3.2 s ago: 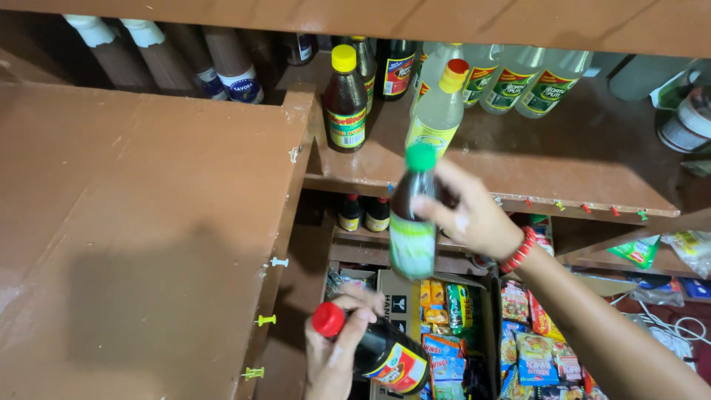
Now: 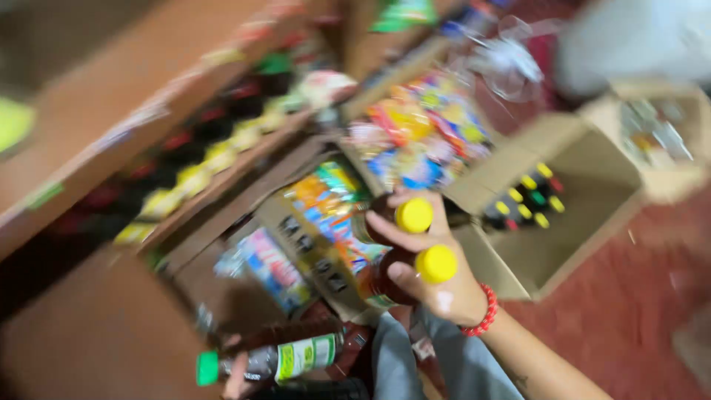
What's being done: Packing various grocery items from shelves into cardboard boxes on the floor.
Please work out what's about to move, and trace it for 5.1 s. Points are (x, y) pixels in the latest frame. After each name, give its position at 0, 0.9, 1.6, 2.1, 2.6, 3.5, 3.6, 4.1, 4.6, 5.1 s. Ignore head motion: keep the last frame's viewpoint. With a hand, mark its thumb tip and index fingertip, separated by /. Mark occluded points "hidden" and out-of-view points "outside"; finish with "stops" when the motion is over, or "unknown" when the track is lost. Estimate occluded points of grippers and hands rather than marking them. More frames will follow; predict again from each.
green-capped bottle with green label: (272, 360) (628, 192) (560, 197) (517, 194) (486, 201) (505, 195) (505, 195) hidden hidden hidden
red-capped soy sauce bottle: (311, 390) (648, 223) (562, 213) (525, 209) (498, 211) (522, 213) (522, 213) hidden hidden hidden
yellow-capped brown sauce bottle: (409, 273) (693, 249) (553, 229) (528, 240) (516, 245) (534, 233) (534, 233) hidden hidden hidden
yellow-capped brown sauce bottle: (391, 219) outside (577, 225) (552, 229) (548, 224) (548, 224) (548, 224) hidden hidden hidden
left hand: (254, 357)/(250, 338) (632, 213)/(631, 198) (563, 215)/(561, 207) (526, 207)/(521, 199) (504, 209)/(488, 203) (528, 222)/(522, 209) (538, 222)/(532, 212) (472, 280)/(466, 260) (250, 295)/(251, 289) outside
right hand: (391, 278)/(374, 226) (672, 246)/(690, 223) (548, 222)/(571, 220) (526, 232)/(540, 235) (510, 243)/(521, 244) (540, 241)/(541, 234) (554, 240)/(551, 232) (497, 243)/(485, 235) (327, 263)/(317, 261) outside

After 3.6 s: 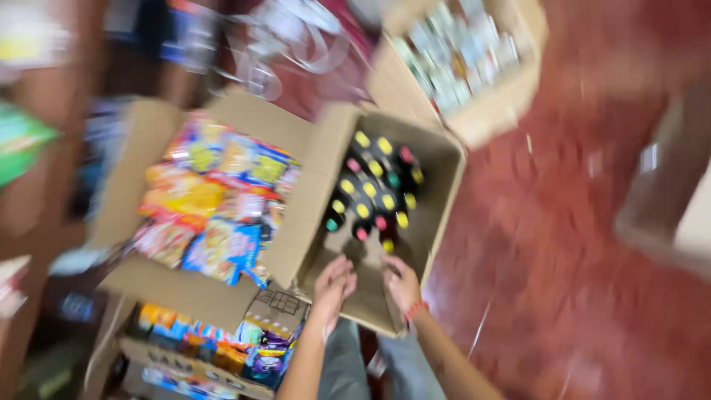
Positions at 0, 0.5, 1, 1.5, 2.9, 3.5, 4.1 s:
left hand: (344, 276)/(341, 258) outside outside outside outside outside outside
right hand: (383, 272)/(380, 259) (299, 339)/(286, 333) outside outside outside unknown

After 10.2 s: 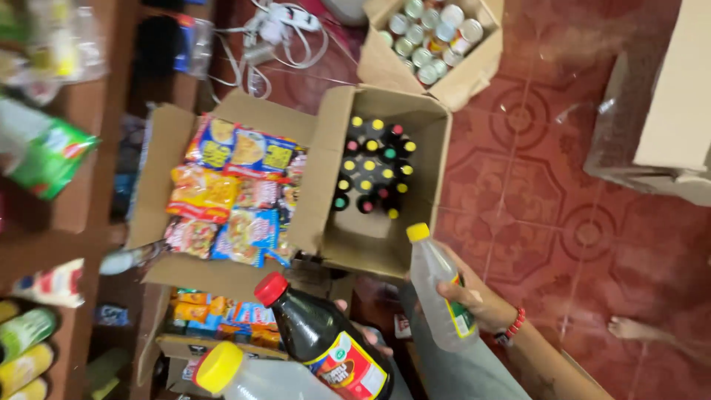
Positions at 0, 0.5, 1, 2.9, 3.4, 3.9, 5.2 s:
ribbed dark bottle with red cap: hidden hidden (356, 300) hidden hidden hidden (358, 266)
clear vinegar bottle with yellow cap: (442, 291) (506, 187) (495, 235) (356, 221) stops
clear vinegar bottle with yellow cap: hidden hidden (379, 348) (333, 226) stops
right hand: (445, 285)/(420, 247) (526, 171)/(463, 188) (450, 222)/(413, 228) (355, 234)/(350, 222) (360, 207)/(371, 202) (358, 209)/(363, 213) (397, 218)/(393, 212)

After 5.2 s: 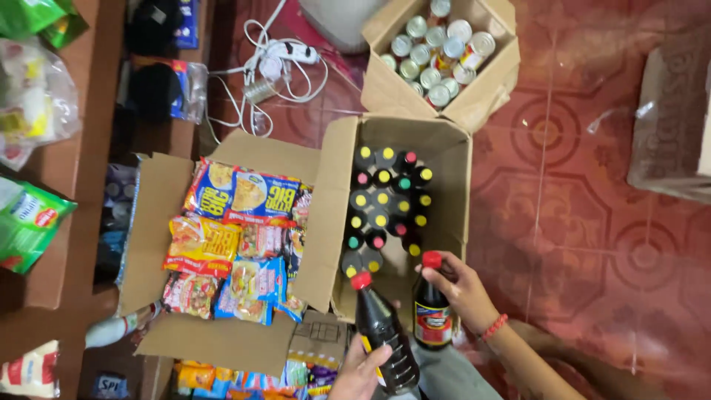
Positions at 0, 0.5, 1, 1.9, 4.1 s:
ribbed dark bottle with red cap: (384, 337) (361, 318) (362, 308) (365, 289) hidden
red-capped Datu Puti soy sauce bottle: (432, 304) (413, 281) (406, 271) (382, 251) (382, 251)
left hand: (387, 354)/(389, 313) (381, 340)/(376, 314) unknown
right hand: (428, 272)/(422, 264) (414, 285)/(418, 266) (414, 263)/(413, 253) (405, 252)/(403, 246) outside

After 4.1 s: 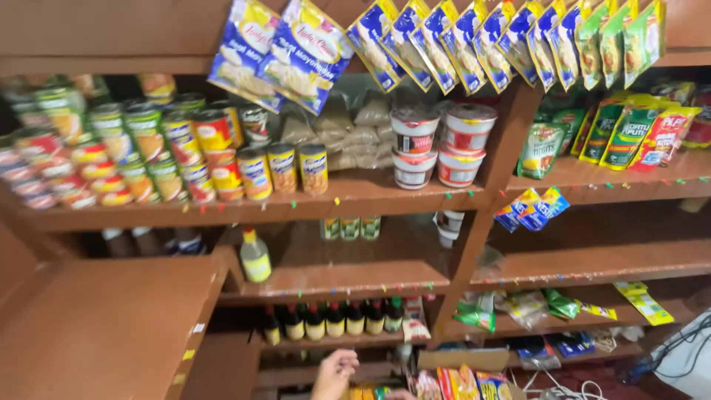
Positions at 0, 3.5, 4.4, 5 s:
clear vinegar bottle with yellow cap: (370, 227) outside outside outside
clear vinegar bottle with yellow cap: (350, 228) hidden hidden outside
clear vinegar bottle with yellow cap: (330, 228) hidden hidden outside
right hand: (392, 398)/(388, 386) outside outside outside

